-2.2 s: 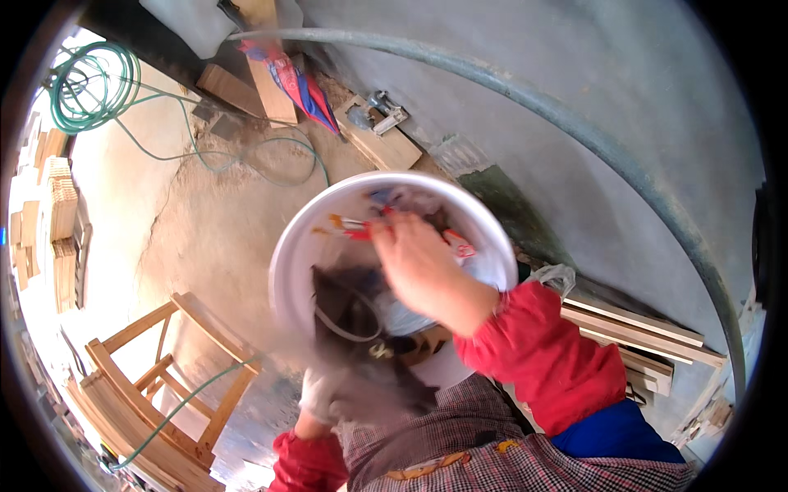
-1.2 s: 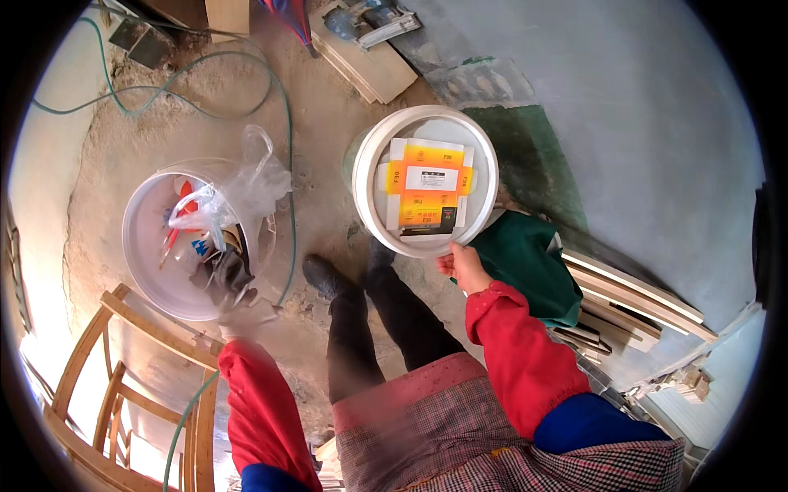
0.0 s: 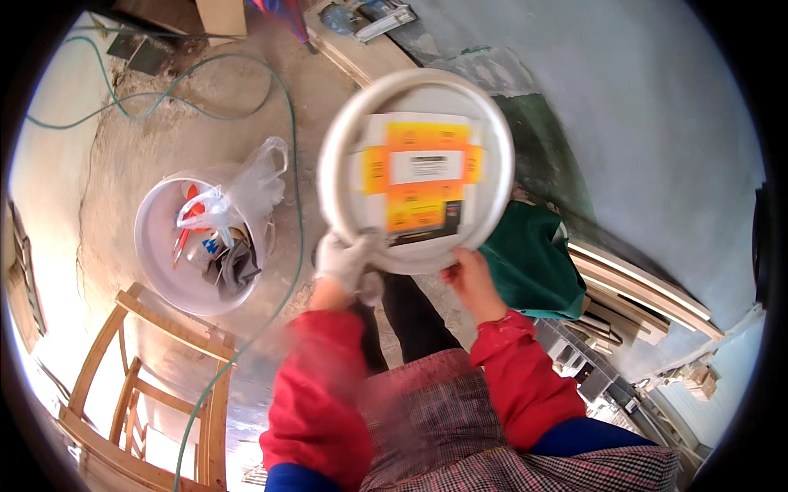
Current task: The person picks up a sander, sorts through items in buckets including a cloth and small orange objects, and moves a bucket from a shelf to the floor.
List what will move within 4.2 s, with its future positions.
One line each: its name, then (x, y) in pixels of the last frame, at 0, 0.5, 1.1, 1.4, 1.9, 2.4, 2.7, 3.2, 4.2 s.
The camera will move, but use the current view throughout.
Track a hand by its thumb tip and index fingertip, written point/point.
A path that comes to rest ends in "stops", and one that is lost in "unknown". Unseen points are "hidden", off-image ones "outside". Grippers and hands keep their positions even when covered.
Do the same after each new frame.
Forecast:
white lid with flattened yellow carton: (416, 172) (253, 305) (298, 324) (305, 313) (344, 314) (289, 345) (273, 342) (258, 334) (259, 330)
red-handled paintbrushes: (185, 239) (185, 239) (185, 239) (185, 239) (185, 239) (196, 228) (208, 222) (193, 202) (188, 226)
dark navy cloth: hidden (440, 148) (435, 145) (427, 170) (429, 159) stops
left hand: (371, 234)/(367, 227) (255, 383)/(263, 366) (304, 396)/(313, 379) (319, 393)/(313, 383) (325, 381)/(320, 360) (307, 397)/(309, 386) (306, 397)/(309, 380) (294, 390)/(301, 375) (294, 387)/(297, 374)
right hand: (455, 249)/(446, 250) (417, 235)/(419, 223) (413, 175)/(425, 153) (423, 188)/(428, 185) (441, 162)/(439, 142) (207, 215)/(199, 212) (211, 201)/(206, 196) (214, 180)/(205, 182) (193, 212)/(190, 212)

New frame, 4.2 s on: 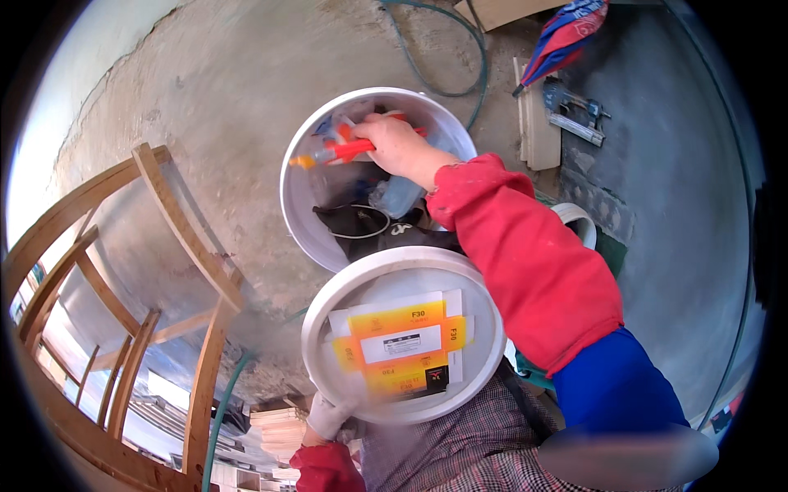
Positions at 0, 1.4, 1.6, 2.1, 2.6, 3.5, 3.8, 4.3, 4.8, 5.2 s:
white lid with flattened yellow carton: (403, 336) (521, 303) (526, 298) (418, 244) (376, 193) (376, 193) (376, 193) (371, 188) (488, 179) (363, 188)
red-handled paintbrushes: (339, 151) (573, 244) (588, 277) (591, 268) (592, 273) (593, 248) (591, 251) (439, 166) (574, 208) (435, 192)
orange and white packet: (396, 123) (565, 241) (576, 245) (570, 244) (566, 244) (577, 246) (574, 244) (588, 247) stops
blue face mask: (339, 138) (556, 238) (568, 242) (566, 243) (567, 238) (499, 254) (309, 243) (214, 256) (325, 220) hidden
left hand: (356, 398)/(356, 382) (456, 342)/(452, 334) (461, 329)/(456, 318) (375, 331)/(377, 320) (392, 291)/(382, 285) (489, 305)/(475, 287) (316, 312)/(314, 300) (233, 309)/(237, 288) (312, 240)/(295, 213) (283, 335)/(274, 323)
right hand: (362, 144)/(354, 139) (560, 251)/(560, 241) (571, 266)/(576, 254) (571, 268)/(572, 260) (572, 269)/(569, 265) (573, 252)/(573, 242) (574, 257)/(577, 250) (447, 196)/(463, 187) (562, 225)/(569, 218) (443, 225)/(456, 208)

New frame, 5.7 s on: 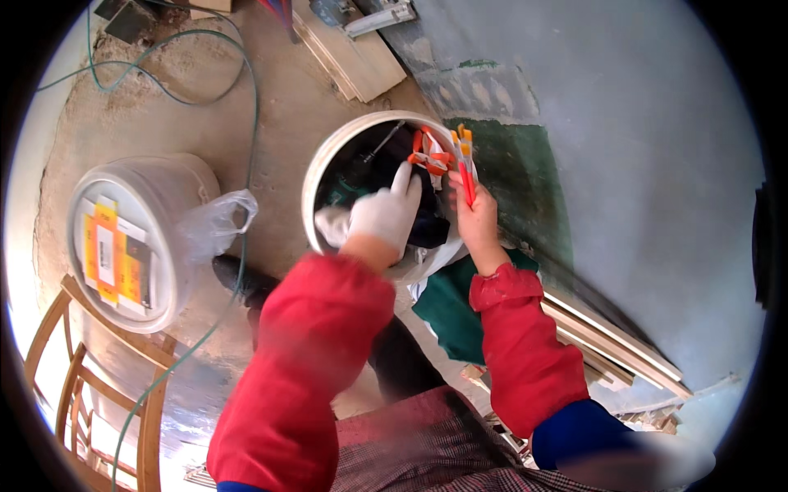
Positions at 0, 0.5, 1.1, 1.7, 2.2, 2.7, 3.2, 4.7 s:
white lid with flattened yellow carton: (123, 251) (123, 251) (123, 251) (123, 251) (123, 251) (123, 251) (123, 251) (300, 203)
red-handled paintbrushes: (465, 166) (416, 160) hidden hidden hidden hidden hidden hidden
orange and white packet: (430, 155) (434, 142) (384, 137) (399, 137) (408, 137) hidden hidden hidden
dark navy cloth: (421, 212) (421, 212) (393, 190) (392, 186) (388, 173) (413, 156) (413, 156) hidden
green cordless drill: (345, 197) (345, 197) (345, 197) (345, 197) (345, 197) (345, 197) (332, 221) hidden
left hand: (397, 220)/(412, 182) (395, 192)/(394, 175) (386, 234)/(383, 209) (386, 231)/(386, 204) (390, 206)/(401, 176) (423, 200)/(426, 168) (209, 346)/(216, 338) (289, 291)/(284, 292)
right hand: (459, 190)/(453, 177) (441, 183)/(430, 164) (397, 154)/(384, 136) (412, 167)/(401, 148) (428, 173)/(416, 148) (416, 187)/(430, 165) (367, 169)/(370, 161) (420, 221)/(429, 217)

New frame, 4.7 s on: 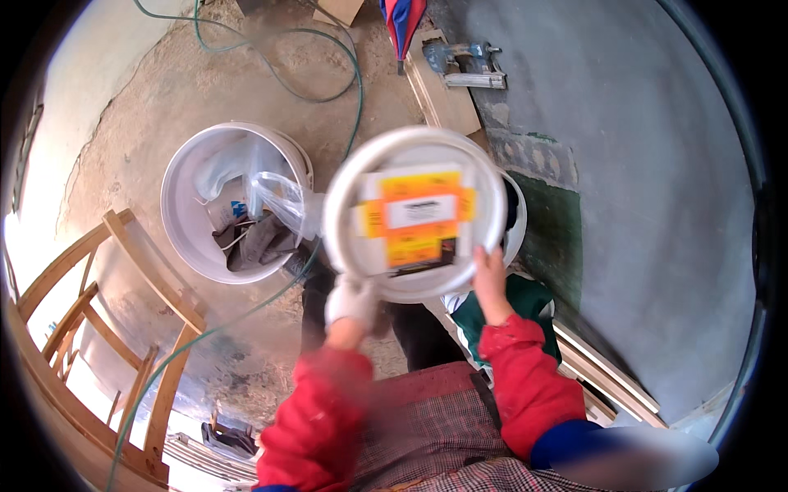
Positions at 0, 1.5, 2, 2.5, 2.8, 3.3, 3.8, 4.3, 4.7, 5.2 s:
white plastic bucket: (236, 203) (264, 200) (251, 209) (265, 341) (499, 339) (548, 284) (533, 265) (529, 263) (545, 267) (545, 267)
white lid with flattened yellow carton: (415, 214) (457, 233) stops
clear plastic bag: (281, 197) (271, 169) (575, 281) stops
left hand: (372, 280)/(362, 281) (238, 261)/(241, 259) (225, 287)/(226, 278) (245, 442)/(239, 422) (416, 451)/(407, 424) (506, 355)/(480, 332) (507, 333)/(471, 302) outside outside outside
right hand: (479, 246)/(482, 244) (272, 179)/(265, 169) (310, 170)/(326, 137) (409, 349)/(411, 293) (576, 374)/(590, 343) (587, 334)/(590, 311) (582, 319)/(582, 299) (621, 288)/(632, 268) outside outside

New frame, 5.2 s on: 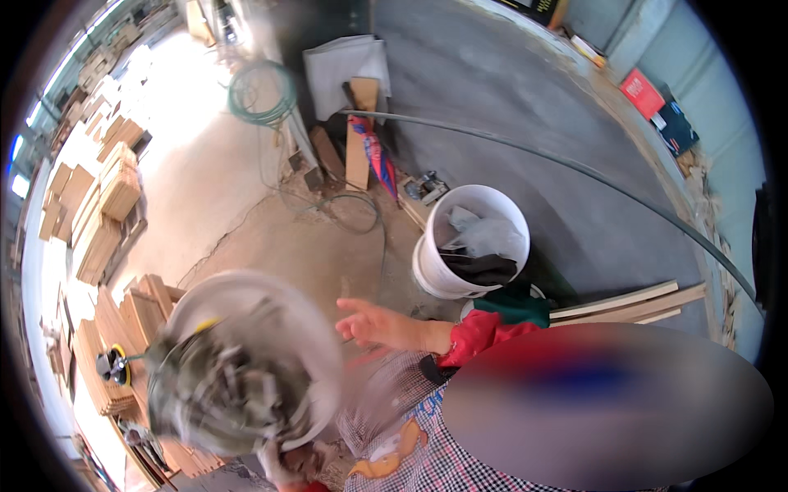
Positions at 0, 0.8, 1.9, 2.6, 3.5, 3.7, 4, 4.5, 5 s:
plain white bucket lid: (252, 359) (448, 252) (472, 242) (475, 226) stops
green plaid cloth: (228, 381) (439, 241) (461, 232) (460, 227) (468, 221) stops
air sander with yellow pad: (113, 365) (113, 365) (113, 365) (113, 365) (113, 365) (111, 372) (107, 389) outside (151, 457)
left hand: (283, 446)/(276, 435) (421, 293)/(422, 280) (430, 256)/(413, 262) (438, 262)/(429, 261) (133, 377)/(142, 371) (121, 350)/(130, 346) (134, 412)/(138, 401) outside (178, 469)/(177, 464)
right hand: (354, 328)/(344, 309) (505, 252)/(481, 259) (514, 242)/(518, 230) (470, 229)/(458, 217) (385, 227)/(378, 212) (336, 306)/(321, 295) (382, 305)/(374, 300) (336, 321)/(330, 321) (323, 396)/(320, 390)

